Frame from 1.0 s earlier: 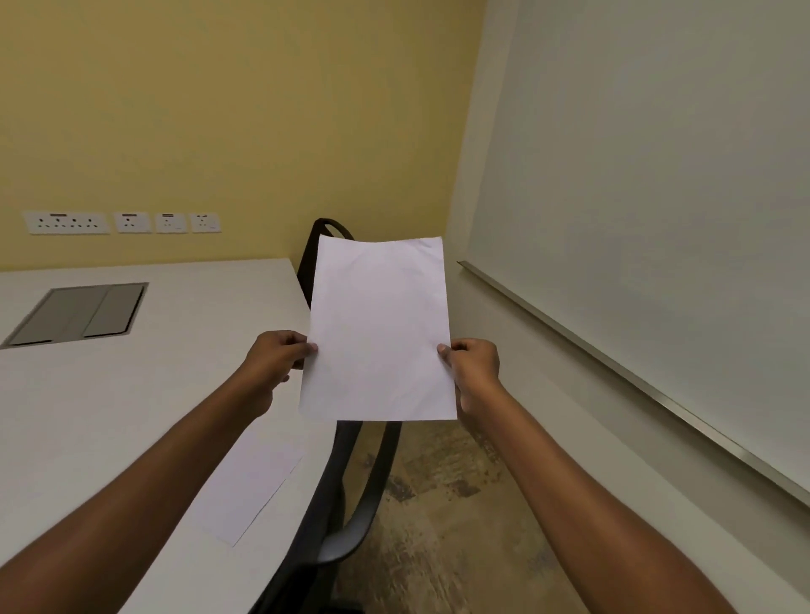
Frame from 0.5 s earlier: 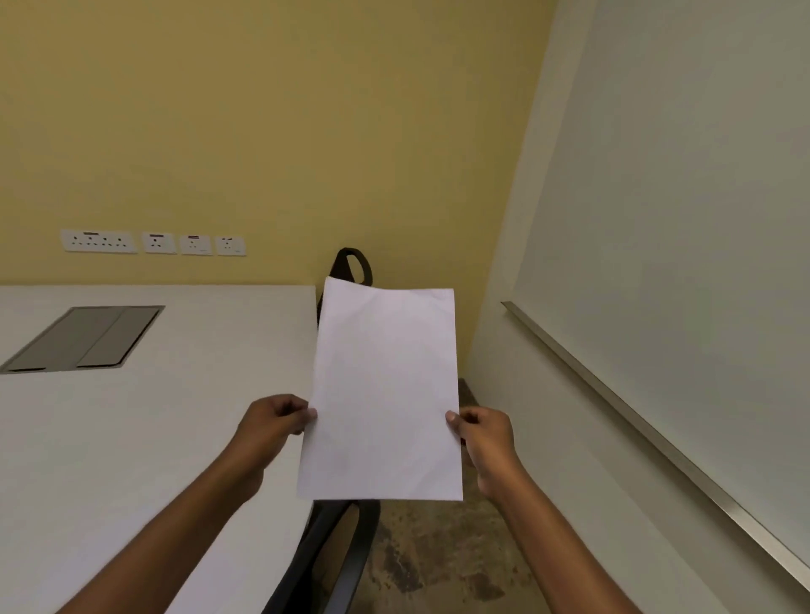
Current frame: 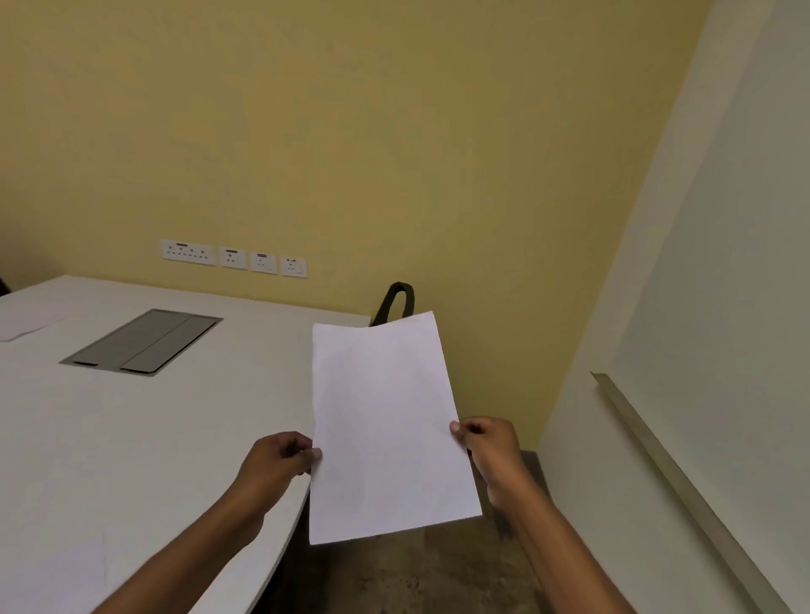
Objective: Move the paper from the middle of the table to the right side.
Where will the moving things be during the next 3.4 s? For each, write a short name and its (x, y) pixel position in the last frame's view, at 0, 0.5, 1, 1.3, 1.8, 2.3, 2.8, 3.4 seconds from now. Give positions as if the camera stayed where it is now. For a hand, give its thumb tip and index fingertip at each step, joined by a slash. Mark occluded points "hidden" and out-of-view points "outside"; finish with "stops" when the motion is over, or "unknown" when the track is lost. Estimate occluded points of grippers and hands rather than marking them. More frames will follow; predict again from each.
white sheet of paper: (386, 430) (369, 330) (342, 279) (324, 282) (305, 325) (307, 344) (304, 352) (306, 342)
left hand: (317, 451)/(319, 462) (330, 357)/(334, 362) (325, 307)/(326, 312) (316, 311)/(319, 315) (299, 346)/(297, 352) (297, 365)/(297, 368) (296, 373)/(295, 377) (303, 360)/(281, 356)
right hand: (450, 425)/(444, 431) (408, 318)/(408, 322) (369, 271)/(373, 270) (343, 273)/(349, 268) (319, 317)/(325, 312) (318, 334)/(321, 330) (316, 342)/(320, 339) (310, 326)/(317, 322)

